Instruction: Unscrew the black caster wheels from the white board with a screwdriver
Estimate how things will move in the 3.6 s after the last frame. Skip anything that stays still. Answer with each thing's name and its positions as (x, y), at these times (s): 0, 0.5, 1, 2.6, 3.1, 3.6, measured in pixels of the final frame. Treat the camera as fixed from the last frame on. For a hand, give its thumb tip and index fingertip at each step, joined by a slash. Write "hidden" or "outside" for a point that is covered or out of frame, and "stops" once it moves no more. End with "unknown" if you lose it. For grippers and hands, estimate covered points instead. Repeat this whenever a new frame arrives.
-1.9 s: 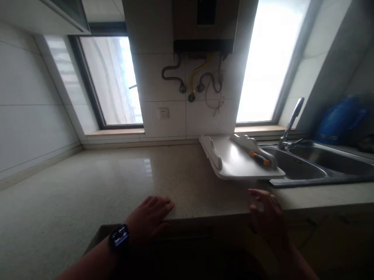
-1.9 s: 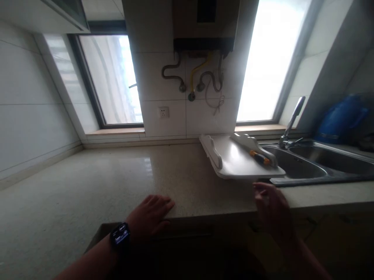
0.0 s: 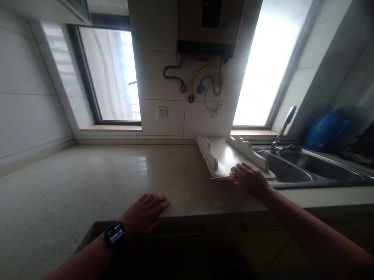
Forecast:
orange and black screwdriver: (233, 177) (233, 178) (220, 181) (297, 161) (283, 162) (273, 163)
white board with black casters: (232, 159) (232, 159) (218, 157) (219, 156) (211, 154) (205, 153)
left hand: (162, 220)/(171, 204) (163, 221)/(170, 204) (162, 221)/(171, 204) (160, 221)/(170, 205) (161, 221)/(171, 204) (152, 199)/(159, 185)
right hand: (233, 178)/(234, 176) (235, 175)/(234, 176) (220, 174)/(219, 173) (255, 152)/(267, 157) unknown

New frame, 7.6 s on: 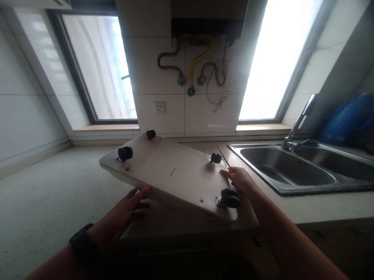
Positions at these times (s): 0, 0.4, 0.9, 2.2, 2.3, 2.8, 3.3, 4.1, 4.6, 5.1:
orange and black screwdriver: (231, 170) (233, 167) (222, 171) (201, 217) (201, 217) (218, 210) (232, 170) (194, 129) (194, 137) (186, 143)
white board with black casters: (174, 173) (174, 173) (168, 172) (161, 154) stops
left hand: (149, 190)/(150, 190) (153, 184)/(154, 188) (135, 169)/(128, 169) (178, 217)/(170, 184) (182, 211)/(175, 184) (172, 200)/(174, 189) (176, 196)/(175, 182) (178, 181)/(176, 173) (175, 180)/(175, 172) (172, 181)/(171, 176)
right hand: (220, 171)/(227, 177) (220, 171)/(229, 167) (210, 182)/(217, 168) (191, 228)/(195, 213) (192, 226)/(196, 212) (217, 220)/(218, 205) (236, 182)/(232, 162) (189, 126)/(192, 108) (190, 138)/(191, 123) (184, 148)/(184, 131)

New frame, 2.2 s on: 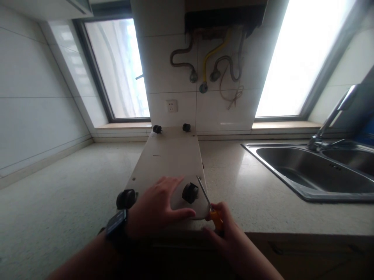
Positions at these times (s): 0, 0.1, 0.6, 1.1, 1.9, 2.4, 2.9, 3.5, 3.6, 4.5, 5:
orange and black screwdriver: (215, 216) (215, 216) (233, 211) (250, 170) (209, 126) (209, 134) (200, 141) (196, 143) stops
left hand: (192, 213)/(183, 181) (196, 208)/(188, 181) (186, 197)/(187, 186) (189, 193)/(188, 179) (191, 178)/(189, 170) (187, 177)/(188, 169) (185, 178)/(184, 173) (186, 177)/(185, 173) (186, 177)/(185, 172) (203, 163)/(204, 165) (201, 160)/(204, 159)
right hand: (205, 226)/(209, 212) (206, 224)/(209, 211) (232, 220)/(233, 205) (254, 183)/(249, 162) (204, 123)/(208, 104) (204, 136)/(206, 121) (198, 145)/(198, 129) (195, 146)/(191, 130) (196, 144)/(190, 130) (198, 143)/(195, 127) (200, 139)/(193, 129)

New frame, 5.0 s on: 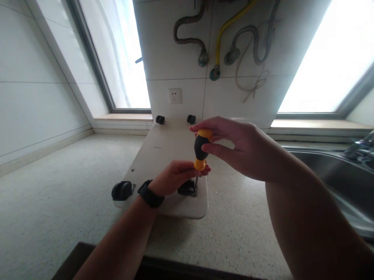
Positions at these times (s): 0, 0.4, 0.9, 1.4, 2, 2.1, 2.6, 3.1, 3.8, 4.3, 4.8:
orange and black screwdriver: (202, 152) (202, 152) (198, 154) (203, 154) (195, 154) (196, 153) (199, 156) (197, 157) (194, 155) (194, 151) (189, 153)
left hand: (203, 173)/(208, 171) (205, 174)/(204, 174) (205, 177)/(197, 170) (204, 176)/(204, 177) (206, 181)/(198, 174) (203, 178)/(201, 172) (202, 177)/(203, 178) (205, 179)/(198, 175) (202, 178)/(199, 176) (197, 175)/(201, 178) (201, 177)/(196, 173)
right hand: (202, 148)/(192, 132) (191, 155)/(199, 131) (186, 159)/(188, 132) (186, 156)/(199, 133) (183, 161)/(194, 135) (188, 155)/(195, 134) (187, 158)/(196, 139) (183, 164)/(183, 142) (186, 162)/(183, 138) (200, 154)/(184, 132) (183, 160)/(180, 135)

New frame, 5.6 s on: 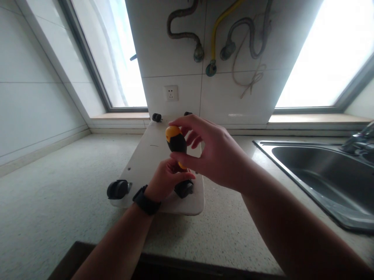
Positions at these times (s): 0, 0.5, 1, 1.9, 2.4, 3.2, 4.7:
orange and black screwdriver: (178, 149) (185, 149) (180, 149) (185, 145) (188, 147) (193, 139) (216, 171)
left hand: (196, 175)/(188, 170) (193, 173)/(194, 172) (196, 173)/(191, 170) (192, 172)/(196, 176) (195, 172)/(194, 173) (193, 170)/(193, 166) (182, 158)/(187, 155)
right hand: (176, 155)/(170, 128) (175, 156)/(169, 123) (175, 159)/(173, 128) (189, 151)/(174, 124) (180, 154)/(177, 121) (187, 139)/(187, 115) (204, 147)/(203, 152)

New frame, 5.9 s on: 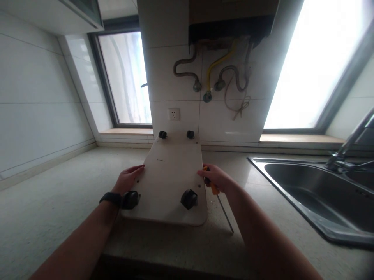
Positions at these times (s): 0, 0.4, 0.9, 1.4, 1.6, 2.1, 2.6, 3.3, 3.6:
orange and black screwdriver: (214, 187) (232, 188) (232, 187) (233, 189) (234, 188) (235, 189) (260, 175) (251, 196) (245, 197)
white board with black casters: (172, 171) (184, 175) stops
left hand: (145, 169)/(144, 166) (154, 168)/(154, 165) (132, 177)/(133, 175) (131, 176)/(131, 175) (131, 169)/(132, 171) (222, 229)/(215, 198) (203, 212)/(211, 188) (201, 208)/(217, 203) (201, 211)/(217, 203)
right hand: (197, 173)/(198, 172) (211, 174)/(214, 173) (211, 173)/(215, 174) (210, 176)/(214, 174) (211, 176)/(214, 175) (211, 176)/(215, 177) (252, 151)/(253, 154) (259, 172)/(265, 179) (252, 174)/(255, 178)

